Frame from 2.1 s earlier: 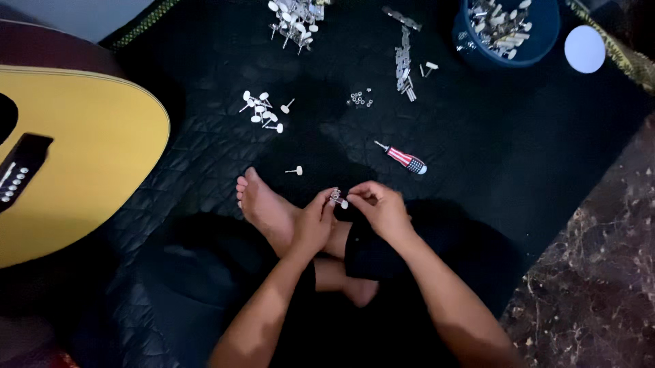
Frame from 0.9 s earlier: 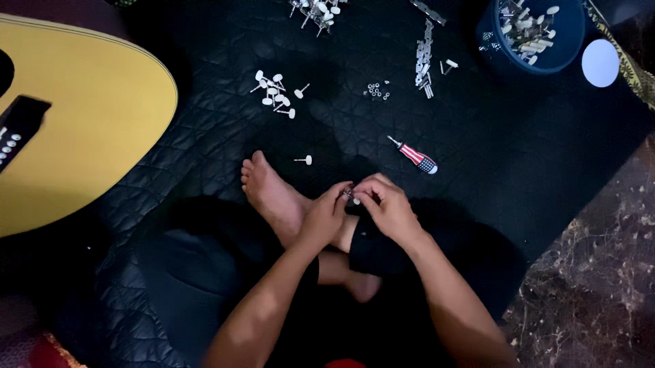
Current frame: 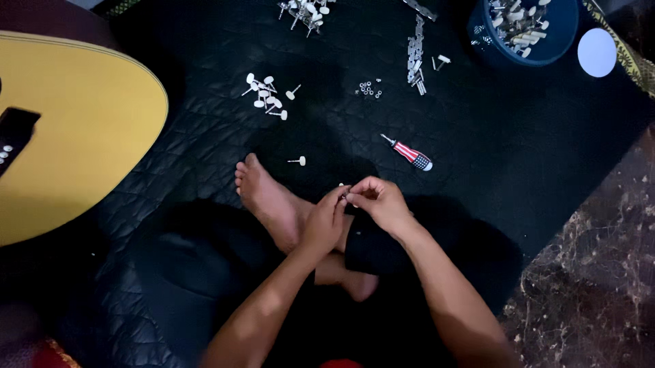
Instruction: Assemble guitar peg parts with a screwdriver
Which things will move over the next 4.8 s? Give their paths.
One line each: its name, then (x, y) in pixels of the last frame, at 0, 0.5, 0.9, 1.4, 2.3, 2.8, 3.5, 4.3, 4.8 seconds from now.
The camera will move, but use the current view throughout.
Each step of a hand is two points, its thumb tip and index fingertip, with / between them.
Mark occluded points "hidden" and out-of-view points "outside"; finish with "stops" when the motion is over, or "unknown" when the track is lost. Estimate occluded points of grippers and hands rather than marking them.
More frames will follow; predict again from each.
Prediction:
metal guitar tuner plate assembly: (345, 196) (351, 170) stops
left hand: (343, 199)/(348, 184) (348, 168)/(353, 162) (344, 169)/(351, 162) (346, 169)/(351, 164) (346, 166)/(351, 160) (344, 166)/(351, 161) (346, 165)/(350, 162) (344, 171)/(352, 164) (344, 171)/(351, 162)
right hand: (347, 198)/(349, 191) (351, 169)/(352, 163) (347, 168)/(348, 162) (348, 170)/(347, 163) (347, 165)/(348, 162) (349, 165)/(349, 161) (376, 153)/(379, 147) (351, 165)/(349, 162) (349, 164)/(346, 161)

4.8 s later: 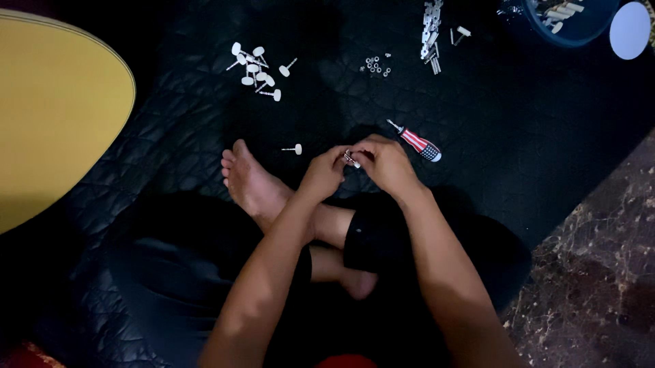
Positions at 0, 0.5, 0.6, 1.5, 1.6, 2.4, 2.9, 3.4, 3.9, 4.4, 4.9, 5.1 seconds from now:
right hand: (352, 156)/(348, 152) (353, 155)/(351, 156) (352, 157)/(349, 157) (347, 154)/(343, 152) (345, 156)/(341, 154) (349, 160)/(350, 155) (345, 156)/(345, 152) (348, 159)/(349, 153) (347, 154)/(343, 151) (350, 155)/(350, 150) (348, 157)/(349, 151) (363, 149)/(361, 145)

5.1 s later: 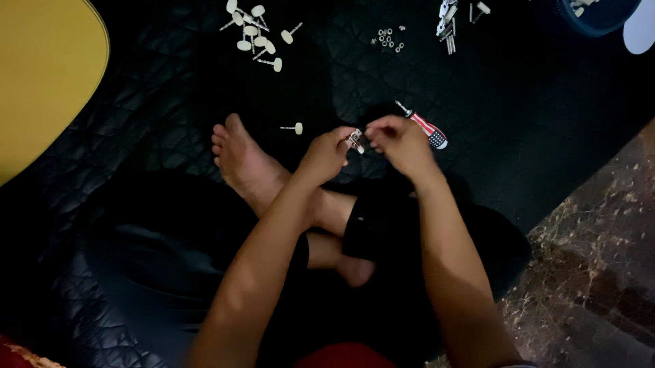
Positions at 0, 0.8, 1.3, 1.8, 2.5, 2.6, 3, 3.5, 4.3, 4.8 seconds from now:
metal guitar tuner plate assembly: (354, 139) (354, 139) (355, 139) (356, 139) (356, 140) (355, 140) (354, 136) (366, 133) (368, 125) (368, 120)
American flag screwdriver: (425, 127) (386, 162) (382, 161) (381, 160) (379, 158) (377, 153) (370, 140) (390, 145) (409, 162) (415, 159)
left hand: (348, 142)/(356, 132) (347, 142)/(356, 131) (349, 141)/(358, 130) (347, 142)/(357, 131) (348, 140)/(357, 129) (348, 140)/(357, 129) (347, 140)/(356, 129) (354, 137)/(364, 118) (356, 135)/(370, 105) (354, 134)/(369, 100)
right hand: (373, 133)/(370, 127) (389, 172)/(387, 155) (384, 170)/(382, 154) (384, 170)/(382, 153) (382, 170)/(382, 151) (380, 163)/(381, 146) (378, 153)/(379, 136) (394, 157)/(407, 136) (412, 187)/(424, 160) (425, 179)/(438, 154)

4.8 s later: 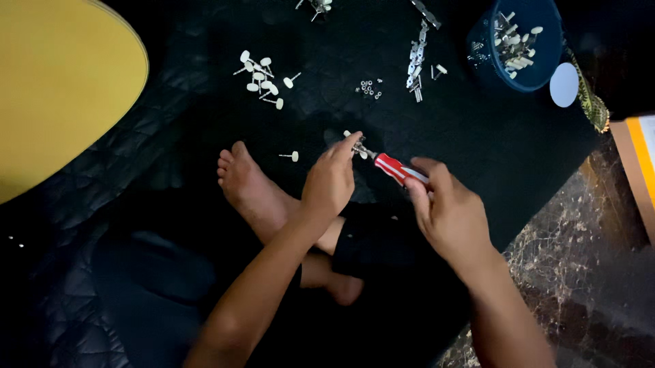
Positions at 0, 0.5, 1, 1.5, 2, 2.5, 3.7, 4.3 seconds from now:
right hand: (406, 187)/(414, 168) (392, 200)/(409, 179) (406, 198)/(419, 176) (396, 210)/(418, 182) (409, 196)/(425, 177) (398, 202)/(425, 176) (398, 193)/(415, 176) (401, 195)/(419, 177)

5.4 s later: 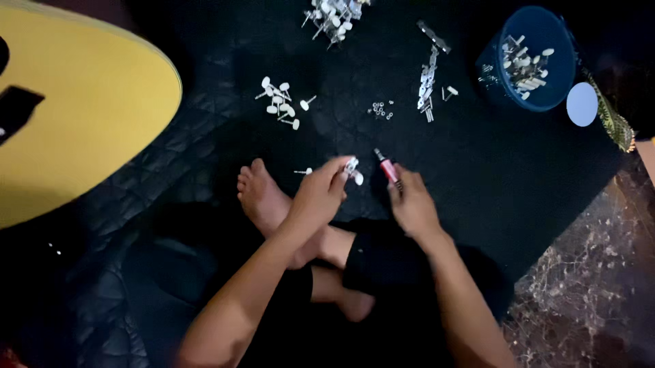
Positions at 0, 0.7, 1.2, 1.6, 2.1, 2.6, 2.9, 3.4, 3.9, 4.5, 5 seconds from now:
metal guitar tuner plate assembly: (350, 170) (332, 165) (329, 154) (314, 137) (341, 151) (346, 161) (349, 167) (344, 164) (344, 152) (350, 164) (349, 165)
tuning key with white knob: (292, 124) (292, 124) (292, 124) (313, 140) (349, 169) (344, 173) (344, 179) (342, 177) (345, 166) (343, 176) (342, 178)
left hand: (344, 175)/(353, 158) (329, 172)/(329, 154) (325, 162)/(327, 156) (315, 159)/(316, 138) (328, 168)/(338, 155) (335, 171)/(341, 156) (336, 173)/(343, 163) (331, 172)/(338, 164) (326, 171)/(336, 155) (333, 175)/(337, 173) (332, 179)/(337, 177)
right hand: (392, 186)/(397, 167) (436, 141)/(443, 129) (315, 130)/(312, 122) (312, 136)/(305, 119) (354, 177)/(356, 163) (348, 175)/(356, 173) (342, 181)/(356, 179) (340, 180)/(350, 178) (349, 168)/(348, 162) (345, 177)/(352, 174) (344, 179)/(349, 176)

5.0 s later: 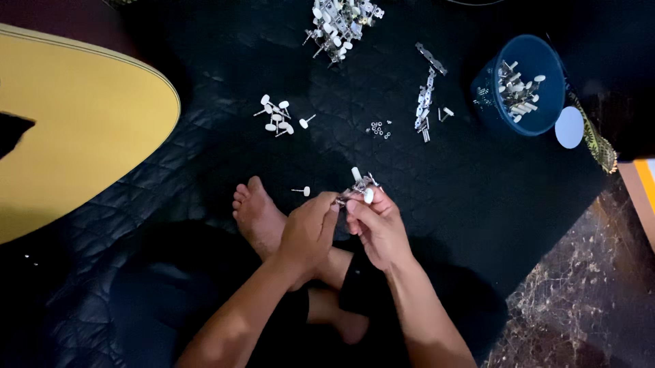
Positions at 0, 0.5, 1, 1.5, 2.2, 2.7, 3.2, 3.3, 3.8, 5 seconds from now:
metal guitar tuner plate assembly: (354, 190) (350, 189) (342, 180) (335, 173) (327, 171) (338, 181) (352, 196) (353, 197) (360, 198) (334, 169)
tuning key with white knob: (348, 204) (343, 204) (336, 203) (333, 196) (329, 192) (333, 202) (344, 218) (346, 219) (353, 219) (337, 189)
left hand: (336, 204)/(341, 201) (331, 202)/(339, 201) (326, 191)/(332, 203) (321, 181)/(328, 200) (316, 177)/(322, 194) (330, 185)/(333, 202) (342, 198)/(346, 214) (344, 202)/(346, 217) (346, 205)/(354, 199) (323, 180)/(333, 171)
right hand: (348, 204)/(354, 201) (343, 204)/(347, 200) (349, 196)/(336, 195) (435, 147)/(435, 139) (423, 116)/(427, 111) (412, 176)/(408, 170) (360, 213)/(358, 203) (359, 212)/(356, 204) (359, 205)/(366, 200) (389, 137)/(392, 133)

